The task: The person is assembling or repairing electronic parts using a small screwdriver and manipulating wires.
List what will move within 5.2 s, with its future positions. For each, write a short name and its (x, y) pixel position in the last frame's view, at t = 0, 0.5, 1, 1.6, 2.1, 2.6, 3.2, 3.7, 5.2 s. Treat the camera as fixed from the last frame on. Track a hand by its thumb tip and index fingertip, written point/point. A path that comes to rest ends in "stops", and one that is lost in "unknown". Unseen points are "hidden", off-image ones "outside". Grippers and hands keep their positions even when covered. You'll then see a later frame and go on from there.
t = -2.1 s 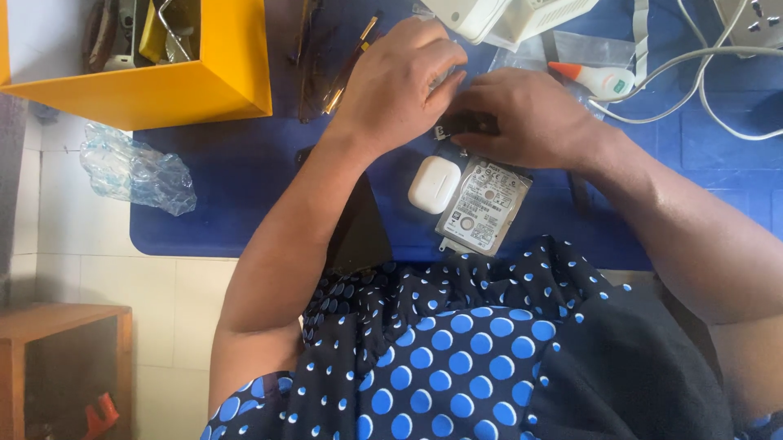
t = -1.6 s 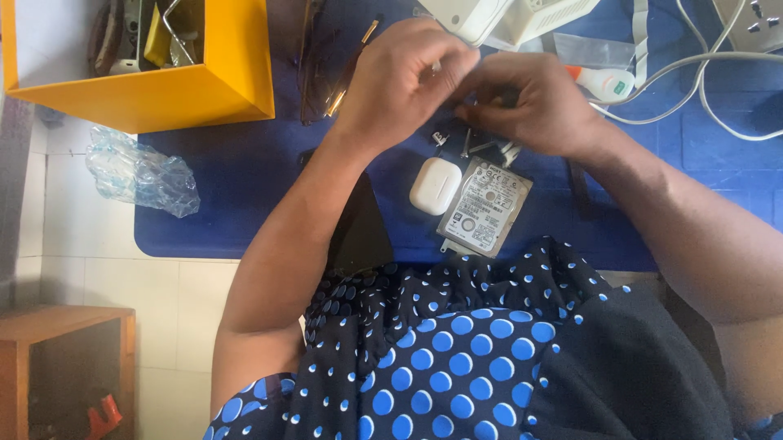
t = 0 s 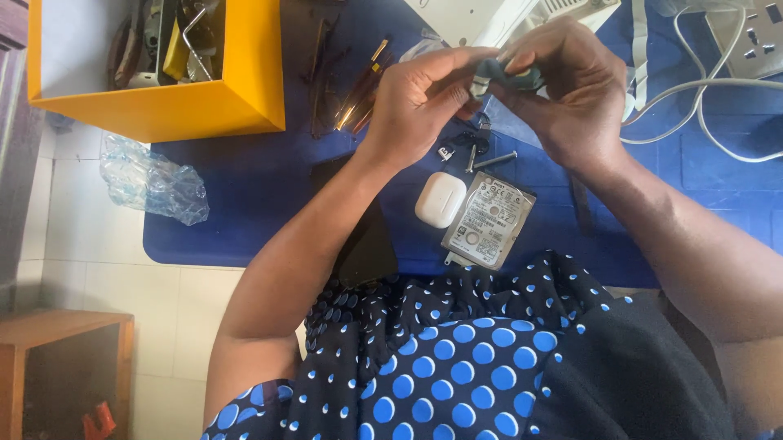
green and yellow patterned cloth: (511, 76) (509, 75) (516, 59) (521, 70) (522, 77) (525, 81) (532, 77) (545, 56) (529, 113)
small black plastic part: (480, 68) hidden hidden hidden hidden hidden hidden (496, 81) (499, 86)
left hand: (477, 86)/(489, 53) (474, 82)/(490, 54) (481, 88)/(494, 61) (481, 87)/(496, 60) (477, 82)/(499, 48) (483, 100)/(499, 47) (485, 98)/(499, 52) (483, 100)/(497, 61) (485, 107)/(503, 86)
right hand: (495, 88)/(521, 77) (496, 85)/(521, 68) (505, 70)/(531, 64) (500, 85)/(517, 61) (494, 88)/(501, 65) (492, 94)/(496, 71) (494, 91)/(503, 75) (513, 65)/(530, 50) (519, 75)/(527, 71)

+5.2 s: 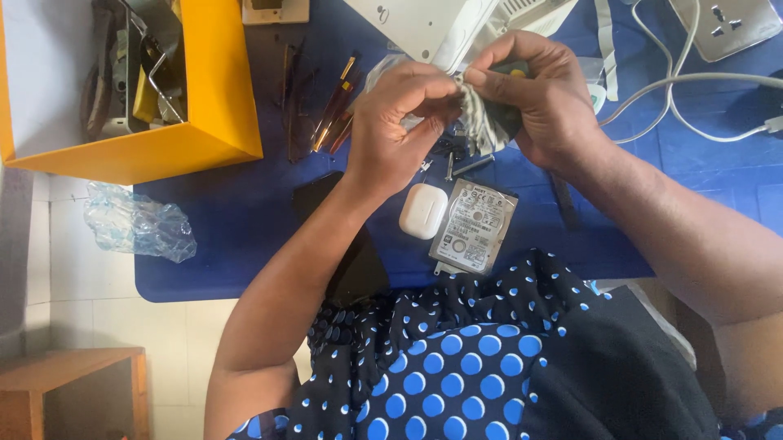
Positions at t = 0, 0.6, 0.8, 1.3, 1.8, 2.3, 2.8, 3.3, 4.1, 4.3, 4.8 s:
green and yellow patterned cloth: (492, 112) (501, 85) (494, 73) (482, 74) (489, 58) (474, 77) (471, 81) (481, 78) (502, 69) (485, 84) (489, 79)
small black plastic part: (456, 90) (458, 87) (454, 82) (442, 94) (463, 97) (436, 75) (441, 77) (436, 81) (448, 75) stops
left hand: (447, 112)/(459, 91) (453, 108)/(456, 79) (448, 105)/(451, 79) (448, 104)/(451, 87) (463, 113)/(463, 88) (451, 97)/(440, 51) (444, 106)/(450, 45) (435, 103)/(444, 38) (417, 73)/(435, 66) (431, 83)/(441, 74) (442, 92)/(444, 72)
right hand: (476, 77)/(484, 72) (510, 60)/(499, 52) (512, 96)/(482, 30) (468, 91)/(472, 65) (480, 68)/(480, 55) (477, 97)/(474, 72) (463, 99)/(462, 79) (475, 89)/(483, 65) (484, 78)/(495, 55) (460, 97)/(471, 80) (497, 55)/(489, 58)

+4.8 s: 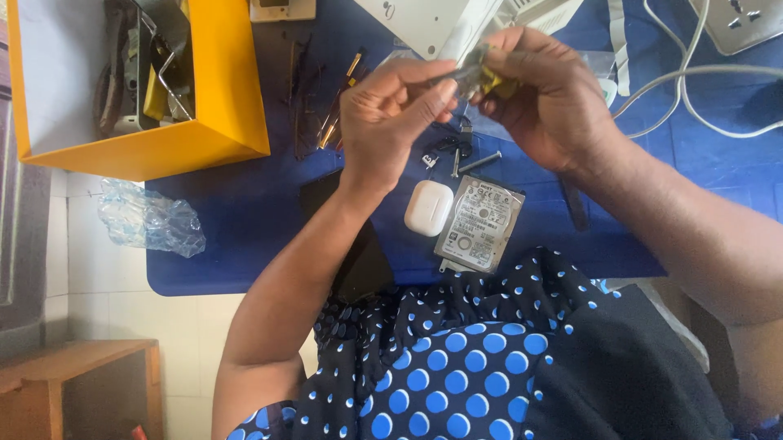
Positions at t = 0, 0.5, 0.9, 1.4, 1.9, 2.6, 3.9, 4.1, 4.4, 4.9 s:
green and yellow patterned cloth: (494, 78) (496, 74) (498, 69) (494, 72) (503, 84) hidden (505, 102) (516, 74) (511, 70) (495, 85)
small black plastic part: (455, 79) (457, 77) (432, 69) hidden hidden hidden hidden hidden hidden hidden
small black plastic clip: (460, 143) (460, 143) (460, 143) (460, 143) (460, 143) (462, 141) (466, 106) (459, 97) (456, 91) (443, 95)
small clear plastic bag of parts: (399, 61) (399, 61) (399, 61) (410, 92) (412, 90) (411, 94) (392, 68) stops
left hand: (446, 91)/(449, 71) (444, 89)/(455, 62) (415, 70)/(436, 67) (402, 87)/(399, 82) (416, 92)/(403, 83) (435, 93)/(430, 83) (453, 109)/(461, 107) (447, 102)/(458, 95) (446, 100)/(456, 83) (454, 111)/(452, 85)
right hand: (502, 53)/(495, 56) (477, 83)/(479, 72) (482, 73)/(485, 60) (480, 77)/(483, 64) (466, 99)/(483, 82) (480, 142)/(464, 130) (471, 121)/(470, 103) (482, 110)/(475, 76) (511, 87)/(506, 66) (487, 103)/(485, 85)

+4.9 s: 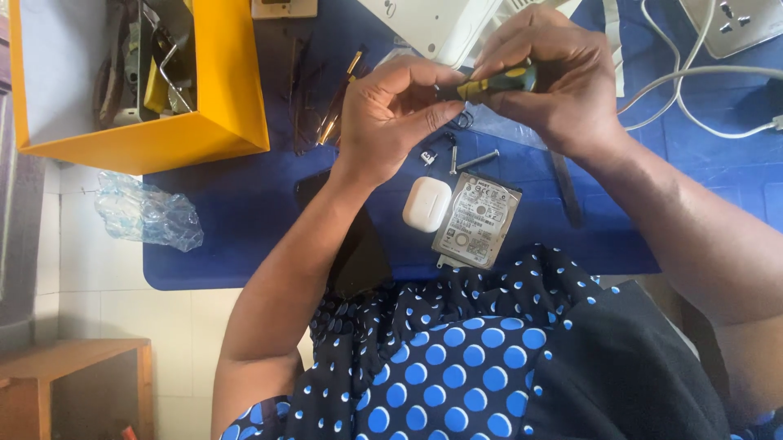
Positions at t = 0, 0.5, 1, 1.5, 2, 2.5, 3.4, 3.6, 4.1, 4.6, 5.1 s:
green and yellow patterned cloth: (498, 83) (496, 80) (492, 80) (488, 86) (497, 81) (505, 88) (511, 77) (508, 86) (512, 66) (498, 80) (495, 100)
small black plastic clip: (448, 92) (447, 87) (457, 84) (453, 73) (457, 73) (457, 75) (457, 88) (455, 87) (456, 76) (455, 82) (455, 82)
left hand: (457, 108)/(456, 82) (455, 102)/(454, 77) (455, 101)/(454, 75) (450, 88)/(445, 66) (447, 93)/(460, 61) (445, 89)/(458, 64) (447, 92)/(469, 78) (441, 88)/(466, 72) (442, 83)/(463, 65) (447, 94)/(447, 80) (452, 92)/(453, 71)
right hand: (490, 101)/(488, 82) (477, 89)/(478, 77) (499, 70)/(481, 75) (493, 71)/(478, 72) (476, 95)/(487, 74) (471, 101)/(488, 88) (480, 88)/(496, 79) (478, 97)/(493, 89) (490, 74)/(500, 69) (489, 82)/(486, 67) (512, 57)/(481, 66)

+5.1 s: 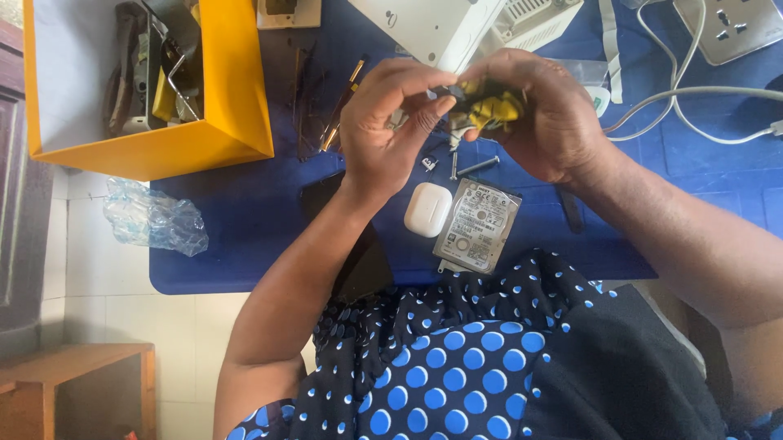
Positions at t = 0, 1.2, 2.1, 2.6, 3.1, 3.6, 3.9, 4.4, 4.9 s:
green and yellow patterned cloth: (489, 109) (441, 135) (448, 148) (449, 145) (491, 141) (477, 147) (470, 151) (502, 105) (504, 101)
small white and metal clip: (429, 163) (429, 163) (429, 163) (429, 163) (429, 163) (426, 167) (443, 162) (455, 112) (459, 112)
small clear plastic bag of parts: hidden (399, 114) (401, 110) (396, 108) (403, 116) (405, 114) (406, 110) (384, 84) (384, 84)
left hand: (447, 102)/(448, 82) (400, 92)/(393, 79) (398, 94)/(394, 69) (391, 91)/(379, 53) (390, 89)/(395, 76) (409, 86)/(409, 70) (413, 87)/(415, 70) (462, 128)/(461, 105) (455, 121)/(455, 112)
right hand: (505, 68)/(476, 77) (430, 152)/(415, 123) (431, 148)/(418, 135) (434, 155)/(414, 138) (465, 157)/(449, 131) (441, 176)/(433, 163) (450, 167)/(453, 152) (472, 115)/(474, 107) (534, 105)/(503, 64)

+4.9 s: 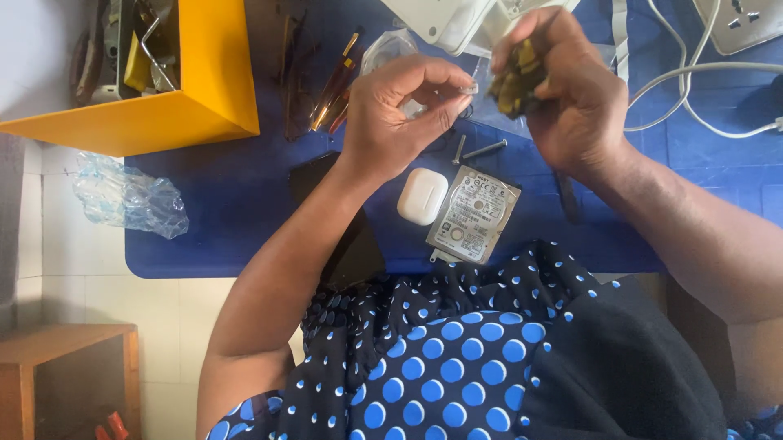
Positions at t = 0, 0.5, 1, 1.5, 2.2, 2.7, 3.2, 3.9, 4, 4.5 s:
green and yellow patterned cloth: (519, 78) (499, 99) (496, 112) (502, 111) (497, 113) (500, 108) (498, 106) (494, 108) (494, 107) (482, 118)
small white and metal clip: (470, 89) (468, 94) (473, 101) (487, 106) (471, 89) (470, 90) (478, 101) (464, 85) (465, 86) (457, 76)
left hand: (464, 99)/(465, 89) (464, 104)/(464, 93) (466, 105)/(468, 97) (479, 112)/(482, 101) (465, 96)/(463, 89) (462, 99)/(461, 93) (467, 112)/(466, 104) (454, 97)/(452, 90) (458, 98)/(457, 87) (453, 91)/(462, 56)
right hand: (550, 84)/(521, 37) (497, 91)/(503, 73) (490, 99)/(509, 83) (494, 95)/(506, 72) (495, 97)/(499, 74) (501, 90)/(506, 67) (493, 93)/(507, 78) (492, 89)/(500, 67) (494, 86)/(501, 63) (479, 108)/(486, 86)

